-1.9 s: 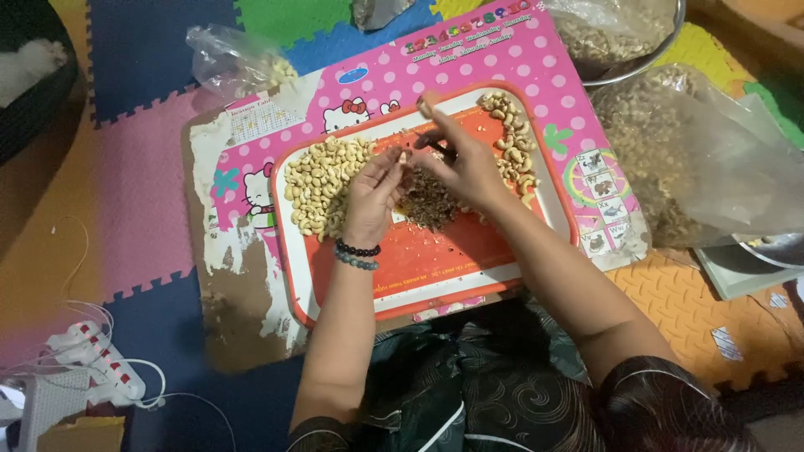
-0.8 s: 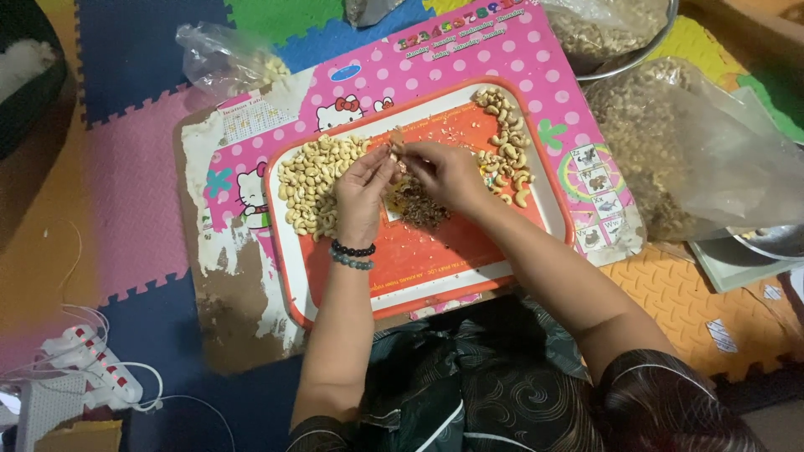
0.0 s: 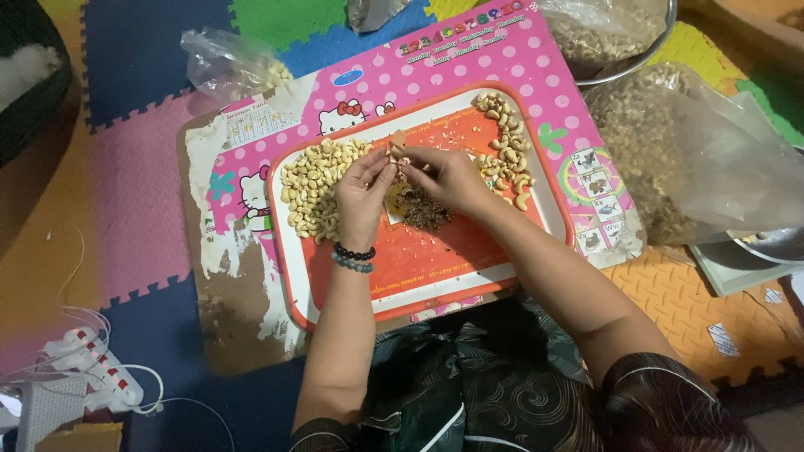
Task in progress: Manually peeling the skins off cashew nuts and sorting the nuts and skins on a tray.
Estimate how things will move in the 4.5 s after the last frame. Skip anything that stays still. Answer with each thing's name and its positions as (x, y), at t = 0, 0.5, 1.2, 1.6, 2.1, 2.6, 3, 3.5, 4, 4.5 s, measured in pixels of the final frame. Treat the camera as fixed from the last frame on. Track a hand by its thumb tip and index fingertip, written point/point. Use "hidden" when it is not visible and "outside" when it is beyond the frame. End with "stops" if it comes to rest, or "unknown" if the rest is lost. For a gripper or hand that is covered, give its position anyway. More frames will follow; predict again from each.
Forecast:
small peeling knife: (422, 167) (424, 163) (425, 163) (517, 107) (480, 129) (441, 141) (424, 164) stops
cashew nut: (393, 159) (397, 159) (392, 161) (363, 156) hidden hidden hidden hidden hidden hidden
left hand: (393, 165)/(383, 148) (398, 168)/(384, 146) (381, 165)/(386, 153) (357, 164)/(358, 149) (394, 168)/(395, 155) (392, 168)/(396, 152) (389, 167)/(390, 152) (394, 164)/(397, 162) (398, 163)/(393, 152) (392, 161)/(395, 155)
right hand: (406, 170)/(396, 153) (415, 163)/(405, 151) (410, 166)/(402, 153) (507, 117)/(511, 79) (466, 152)/(471, 114) (431, 135)/(418, 121) (409, 174)/(401, 147) (417, 167)/(402, 159) (411, 166)/(403, 147) (418, 170)/(406, 153)

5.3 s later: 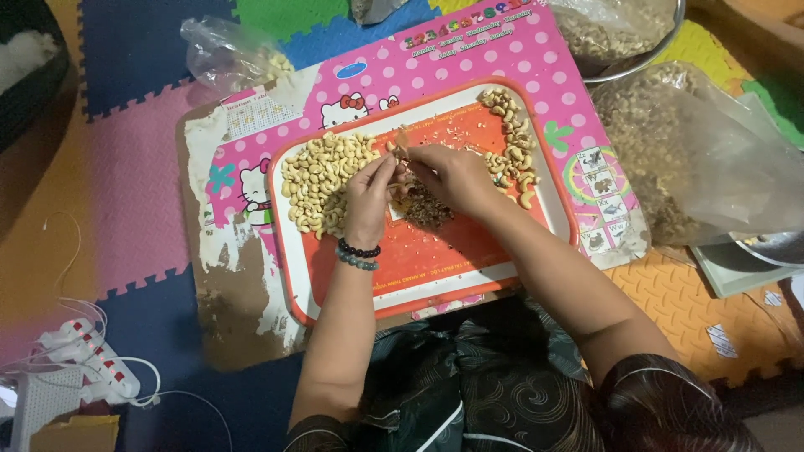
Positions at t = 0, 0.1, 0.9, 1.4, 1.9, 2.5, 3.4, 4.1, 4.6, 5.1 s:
small peeling knife: (426, 168) (430, 165) (462, 134) (506, 123) (514, 144) (510, 134) (504, 120) (455, 135) (446, 140) (431, 160)
cashew nut: hidden hidden hidden hidden hidden hidden hidden (422, 150) (403, 159) (395, 149)
left hand: (392, 158)/(395, 152) (394, 160)/(398, 154) (381, 160)/(388, 149) (386, 160)/(386, 136) (408, 170)/(402, 153) (374, 163)/(373, 151) (401, 168)/(404, 157) (414, 171)/(411, 150) (398, 164)/(400, 153) (394, 159)/(394, 148)
right hand: (421, 169)/(407, 158) (421, 160)/(407, 155) (446, 134)/(438, 122) (478, 118)/(481, 79) (466, 124)/(464, 101) (499, 108)/(499, 57) (464, 119)/(465, 85) (424, 148)/(432, 102) (421, 142)/(427, 109) (415, 165)/(404, 144)

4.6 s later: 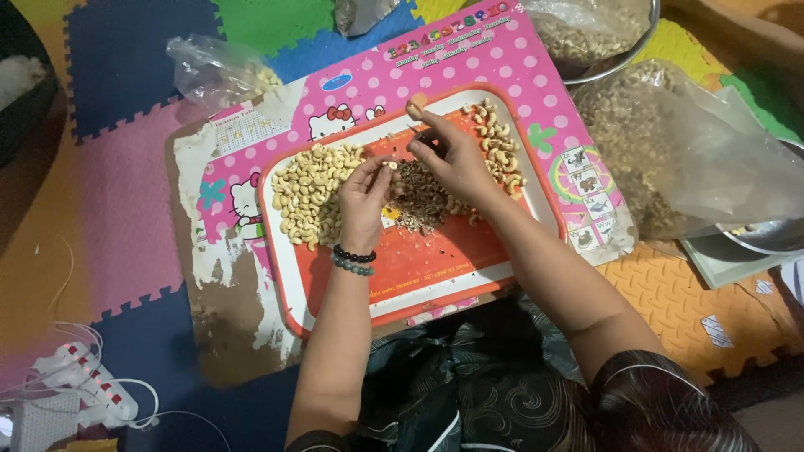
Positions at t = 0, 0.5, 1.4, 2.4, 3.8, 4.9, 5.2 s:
small peeling knife: (433, 144) (419, 164) (421, 155) (481, 127) (418, 165) stops
right hand: (409, 147)/(414, 115) (404, 171)/(392, 150) (412, 158)/(401, 139) (453, 125)/(447, 90) (402, 171)/(390, 153) (401, 168)/(394, 154) (402, 159)/(396, 152)

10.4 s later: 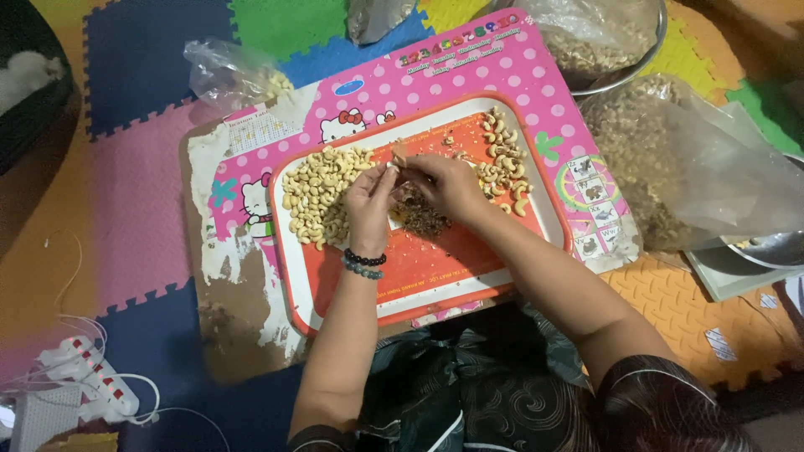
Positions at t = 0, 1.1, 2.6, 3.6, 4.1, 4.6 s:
small peeling knife: (422, 176) (501, 148) (438, 155) (423, 179) (425, 170) hidden
cashew nut: (391, 164) (365, 160) hidden hidden hidden hidden
left hand: (391, 169)/(391, 168) (368, 165)/(362, 157) (405, 177)/(403, 166) (394, 170)/(391, 164) stops
right hand: (412, 174)/(402, 163) (461, 129)/(461, 99) (404, 164)/(411, 131) (411, 177)/(402, 161) (407, 170)/(402, 167) (415, 160)/(417, 165)

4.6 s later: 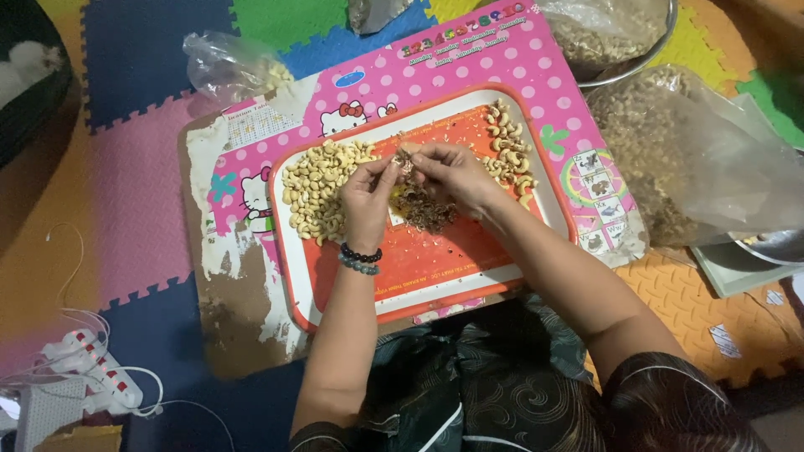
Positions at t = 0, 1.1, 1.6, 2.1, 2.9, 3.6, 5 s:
right hand: (415, 156)/(417, 161) (407, 167)/(408, 168) (408, 170)/(401, 153) (411, 174)/(402, 163) (413, 173)/(406, 166) (406, 167)/(400, 156) (407, 168)/(401, 155)

